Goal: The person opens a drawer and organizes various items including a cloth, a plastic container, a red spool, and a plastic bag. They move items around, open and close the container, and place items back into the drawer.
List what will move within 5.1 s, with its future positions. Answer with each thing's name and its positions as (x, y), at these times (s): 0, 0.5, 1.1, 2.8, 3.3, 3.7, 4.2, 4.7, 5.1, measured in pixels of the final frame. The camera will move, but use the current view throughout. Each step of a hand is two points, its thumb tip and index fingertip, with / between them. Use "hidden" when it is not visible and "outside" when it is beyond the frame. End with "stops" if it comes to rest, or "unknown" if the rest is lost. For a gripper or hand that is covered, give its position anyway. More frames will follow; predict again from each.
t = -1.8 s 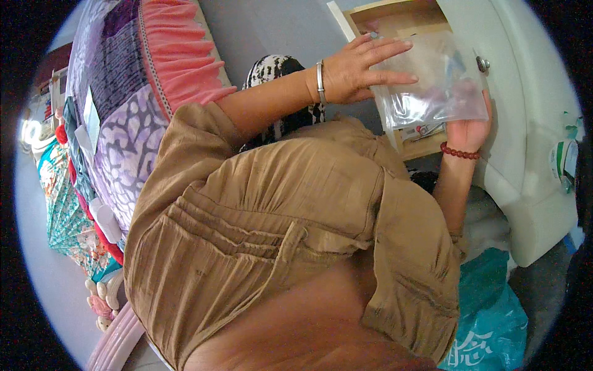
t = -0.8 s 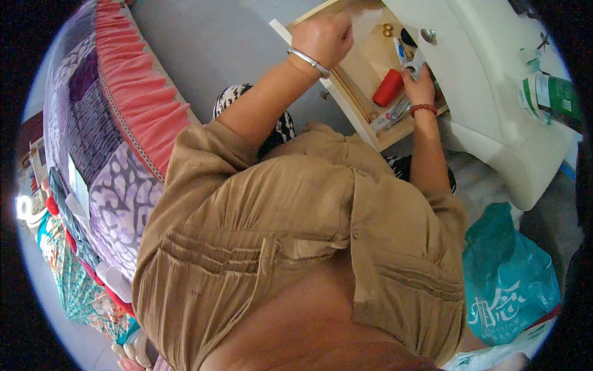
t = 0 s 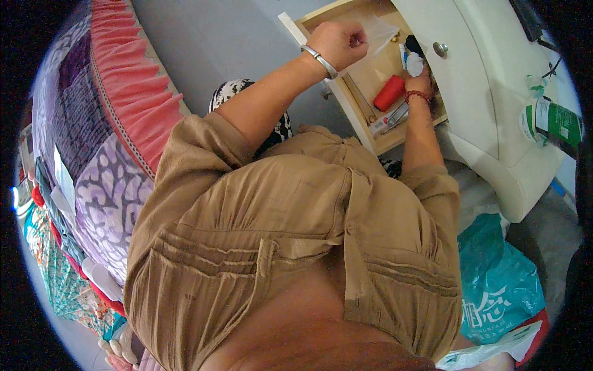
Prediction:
clear plastic zip bag: (374, 37) (376, 37) (374, 36) (362, 32) (374, 50) (378, 52) (395, 81) (386, 115) (380, 110)
crumpled white cloth: (415, 64) (418, 70) (414, 69) (401, 79) (384, 59) (379, 49) (377, 66) (374, 89) (370, 113)
left hand: (364, 46)/(357, 41) (369, 46)/(361, 40) (367, 44)/(358, 40) (389, 78)/(386, 73) (395, 93)/(390, 89) (394, 90)/(389, 85) (386, 74)/(380, 69) (385, 95)/(383, 91) (377, 99)/(377, 94)
right hand: (405, 69)/(427, 62) (420, 79)/(429, 65) (419, 86)/(421, 69) (405, 94)/(401, 78) (378, 76)/(375, 65) (372, 70)/(370, 62) (378, 91)/(378, 87) (368, 45)/(358, 38) (359, 42)/(355, 37)

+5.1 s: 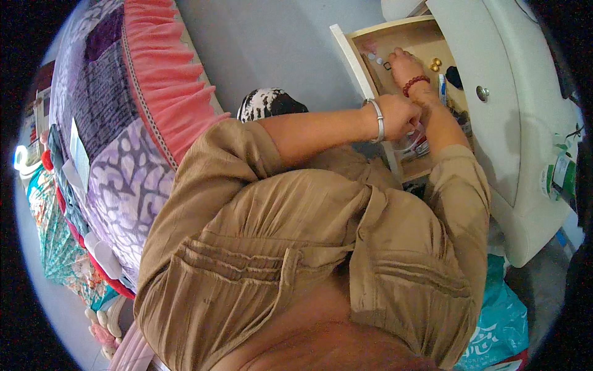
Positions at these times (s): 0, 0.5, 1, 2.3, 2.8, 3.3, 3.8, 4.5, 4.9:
clear plastic zip bag: (410, 141) (413, 131) (407, 105) (409, 106) (410, 104) (413, 116) (415, 120) (413, 136) (410, 137)
crumpled white cloth: (400, 142) (409, 125) (405, 104) (393, 114) (411, 100) (409, 129) (415, 127) (408, 134) (406, 136)
thin metal hook tool with loop: (389, 64) (403, 55) (454, 95) (413, 104) (408, 108) (406, 117) (413, 119) hidden hidden
left hand: (409, 129)/(410, 124) (416, 113)/(415, 106) (415, 90)/(408, 86) (417, 91)/(410, 87) (421, 83)/(419, 86) (420, 109)/(423, 91) (414, 105)/(409, 96) (409, 120)/(410, 114) (409, 124)/(408, 117)
right hand: (397, 64)/(394, 59) (407, 60)/(406, 57) (450, 97)/(453, 87) (407, 116)/(404, 109) (435, 117)/(444, 103) (423, 116)/(426, 114) (427, 117)/(430, 108) (417, 124)/(424, 118) (417, 131)/(422, 127)

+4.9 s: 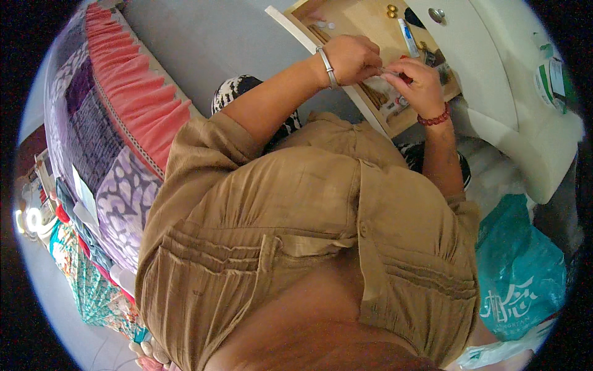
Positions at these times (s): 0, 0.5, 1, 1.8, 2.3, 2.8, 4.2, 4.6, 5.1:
clear plastic zip bag: (382, 85) (383, 78) (383, 81) (383, 70) (387, 72) (387, 61) (392, 56) (388, 64) (384, 69)
crumpled white cloth: (378, 85) (380, 81) (380, 83) (379, 74) (383, 74) (385, 69) (389, 63) (388, 69) (383, 73)
left hand: (377, 72)/(374, 66) (379, 70)/(378, 63) (383, 68)/(381, 62) (376, 54)/(374, 49) (379, 61)/(377, 53) (364, 42)/(362, 32) (372, 40)/(370, 38) (375, 49)/(369, 47) (379, 58)/(378, 53)
right hand: (387, 76)/(391, 70) (395, 69)/(397, 66) (394, 71)/(399, 67) (408, 65)/(410, 62) (404, 64)/(406, 60) (414, 57)/(415, 55) (414, 61)/(420, 50) (401, 59)/(405, 54) (393, 61)/(397, 59)

